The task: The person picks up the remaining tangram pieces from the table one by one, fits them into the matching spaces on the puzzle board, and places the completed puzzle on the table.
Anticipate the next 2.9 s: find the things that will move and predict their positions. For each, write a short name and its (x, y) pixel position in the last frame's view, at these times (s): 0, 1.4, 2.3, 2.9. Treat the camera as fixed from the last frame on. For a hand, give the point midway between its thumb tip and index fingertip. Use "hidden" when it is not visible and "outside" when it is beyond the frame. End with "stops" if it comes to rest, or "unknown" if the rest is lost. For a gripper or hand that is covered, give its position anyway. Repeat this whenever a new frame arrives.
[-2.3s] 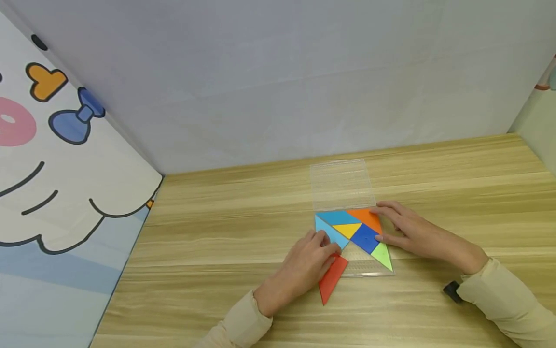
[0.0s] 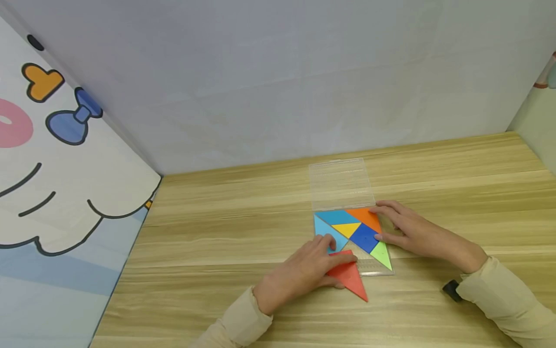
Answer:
large red triangular tangram piece: (344, 272) (354, 264) stops
left hand: (342, 266) (350, 260) stops

